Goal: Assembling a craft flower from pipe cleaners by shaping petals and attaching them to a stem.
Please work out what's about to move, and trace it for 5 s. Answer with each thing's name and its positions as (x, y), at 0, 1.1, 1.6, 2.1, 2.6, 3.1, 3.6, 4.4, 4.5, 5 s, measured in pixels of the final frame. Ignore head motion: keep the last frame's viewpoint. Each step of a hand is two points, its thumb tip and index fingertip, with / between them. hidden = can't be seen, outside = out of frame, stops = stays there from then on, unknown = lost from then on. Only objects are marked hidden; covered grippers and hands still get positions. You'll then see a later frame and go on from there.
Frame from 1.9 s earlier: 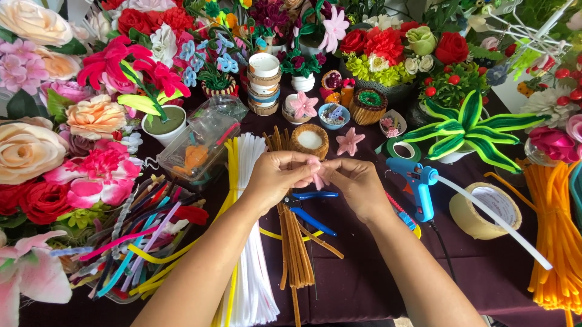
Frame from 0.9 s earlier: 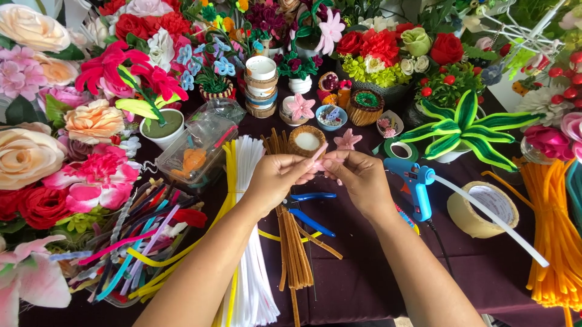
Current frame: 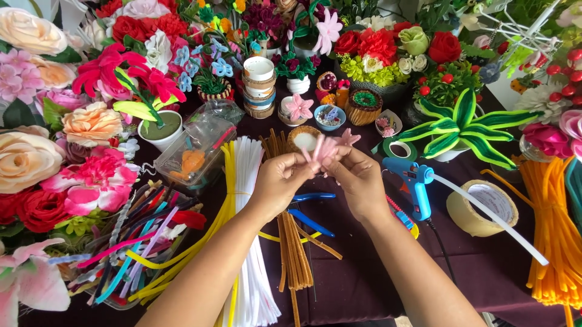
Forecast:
small pink pipe-cleaner petal: (321, 154) (321, 164) (322, 164) (320, 164) (317, 161) (318, 164) (320, 164) (315, 171) (315, 173) (311, 202)
left hand: (319, 165)/(321, 167) (323, 175)/(325, 182) (322, 177)/(323, 182) (327, 174)/(323, 175) (323, 169)/(324, 171) (322, 170)/(324, 171) (320, 167)/(323, 167) (321, 183)/(322, 182) (320, 188)/(321, 188) (313, 217)/(312, 220)
right hand: (320, 159)/(324, 153) (329, 163)/(326, 163) (327, 164)/(325, 162) (324, 166)/(328, 167) (327, 164)/(330, 163) (317, 161)/(320, 160) (321, 159)/(323, 159) (320, 178)/(319, 158) (320, 181)/(318, 159) (316, 209)/(301, 195)

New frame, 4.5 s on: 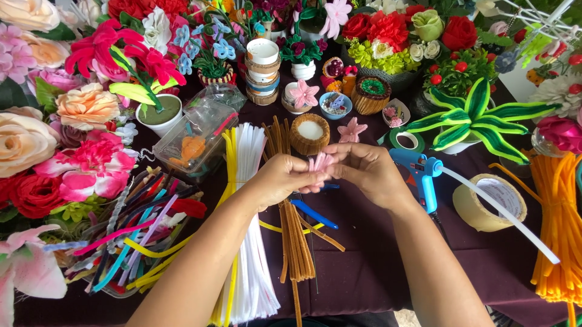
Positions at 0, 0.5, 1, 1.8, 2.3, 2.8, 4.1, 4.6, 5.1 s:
small pink pipe-cleaner petal: (320, 163) (316, 194) (313, 191) (311, 191) (318, 167) (318, 162) (318, 180) (333, 168) (325, 158)
left hand: (325, 179)/(326, 179) (317, 208)/(316, 211) (316, 196)/(316, 201) (321, 188)/(323, 186) (320, 170)/(324, 171) (321, 167)/(324, 171) (319, 189)/(317, 193) (330, 169)/(329, 173) (321, 158)/(326, 158)
right hand: (325, 171)/(323, 149) (321, 201)/(305, 186) (321, 190)/(313, 184) (319, 183)/(311, 178) (318, 165)/(318, 159) (325, 155)/(321, 156) (318, 175)/(314, 175) (331, 162)/(327, 163) (329, 154)/(327, 152)

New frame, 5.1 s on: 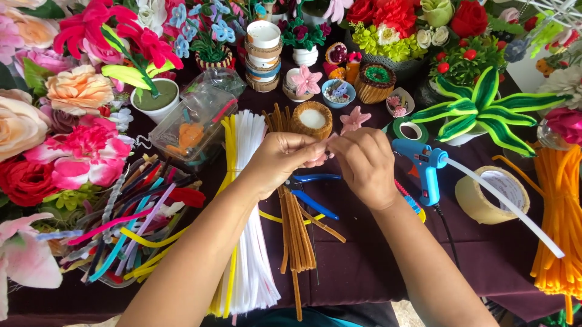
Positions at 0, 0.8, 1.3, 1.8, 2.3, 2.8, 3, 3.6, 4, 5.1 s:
small pink pipe-cleaner petal: (327, 147) (319, 160) (323, 149) (316, 157) (318, 158) (317, 158) (315, 157) (319, 135) (314, 138) (308, 134)
left hand: (324, 147)/(329, 147) (316, 161)/(311, 175) (321, 155)/(324, 158) (318, 160)/(321, 161) (314, 160)/(320, 165) (314, 160)/(315, 167) (310, 159)/(307, 167) (304, 127)/(311, 128) (312, 133)/(315, 130) (315, 136)/(320, 139)
right hand: (332, 143)/(330, 141) (324, 155)/(324, 158) (330, 150)/(325, 150) (326, 152)/(322, 152) (324, 152)/(322, 149) (324, 155)/(323, 154) (322, 156)/(322, 154) (330, 144)/(329, 143) (320, 145)/(316, 144) (318, 141)/(313, 136)

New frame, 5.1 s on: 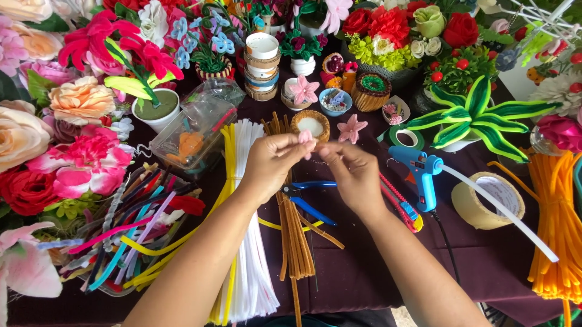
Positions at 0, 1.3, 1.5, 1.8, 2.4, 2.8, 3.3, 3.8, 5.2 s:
small pink pipe-cleaner petal: (306, 142) (324, 157) (327, 158) (328, 152) (328, 152) (333, 157) (334, 158) (321, 149) (323, 157)
left hand: (313, 144)/(318, 147) (331, 160)/(331, 161) (333, 158)/(335, 159) (325, 155)/(325, 155) (323, 152)/(324, 154) (326, 159)/(327, 158) (328, 159)/(327, 158) (322, 149)/(324, 154) (328, 161)/(325, 163)
right hand: (316, 149)/(311, 144) (333, 152)/(324, 155) (335, 151)/(325, 154) (338, 146)/(328, 149) (341, 149)/(330, 155) (345, 150)/(332, 157) (345, 152)/(332, 158) (332, 151)/(329, 131) (329, 151)/(321, 156)

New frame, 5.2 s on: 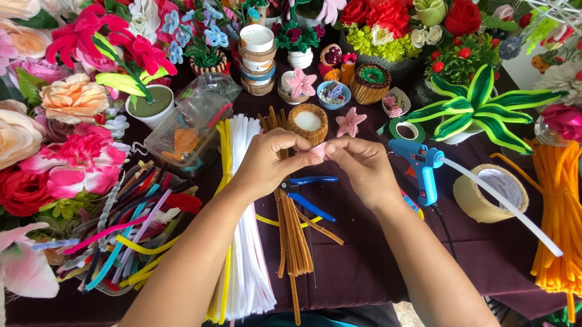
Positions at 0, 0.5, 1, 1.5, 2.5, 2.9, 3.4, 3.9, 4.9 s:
small pink pipe-cleaner petal: (318, 153) (322, 155) (328, 152) (333, 151) (320, 147) (313, 135) (311, 138) (323, 154) (336, 166)
left hand: (323, 156)/(321, 158) (323, 168)/(319, 159) (319, 159)/(311, 160) (321, 160)/(318, 162) (318, 152)/(311, 153) (319, 147)/(317, 147) (318, 149)/(310, 149) (323, 160)/(313, 166) (280, 119)/(281, 110)
right hand: (325, 146)/(317, 151) (322, 148)/(317, 148) (333, 142)/(329, 156) (339, 139)/(333, 152) (321, 143)/(320, 151) (310, 151)/(307, 152) (311, 152)/(313, 147) (324, 147)/(321, 156) (310, 163)/(312, 157)

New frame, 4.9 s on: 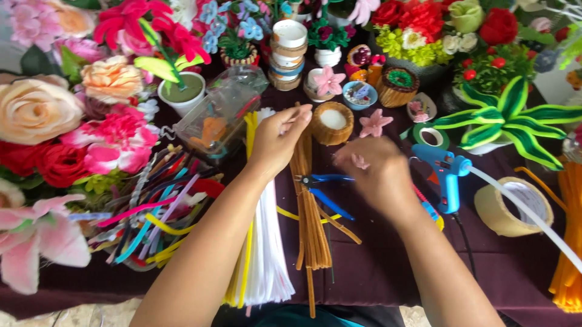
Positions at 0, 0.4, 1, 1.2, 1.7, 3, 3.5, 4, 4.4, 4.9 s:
long pink pipe cleaners: hidden hidden (283, 237) (289, 230) (284, 241) (303, 174) (317, 166) (314, 102) (318, 97) (318, 98)
single pink pipe cleaner: hidden hidden hidden hidden hidden (288, 151) (267, 206) stops
left hand: (310, 112)/(310, 103) (309, 119)/(309, 113) (310, 123)/(309, 117) (310, 125)/(310, 119) (307, 123)/(310, 118) (296, 111)/(307, 113) (297, 99)/(323, 107) (311, 109)/(328, 103) (321, 117)/(338, 110) (325, 121)/(338, 117)
right hand: (334, 158)/(337, 152) (285, 230)/(283, 239) (292, 229)/(286, 243) (294, 229)/(284, 237) (292, 251)/(286, 253) (307, 207)/(299, 213) (315, 200)/(309, 209) (321, 162)/(321, 163) (324, 154)/(323, 157) (324, 156)/(321, 158)

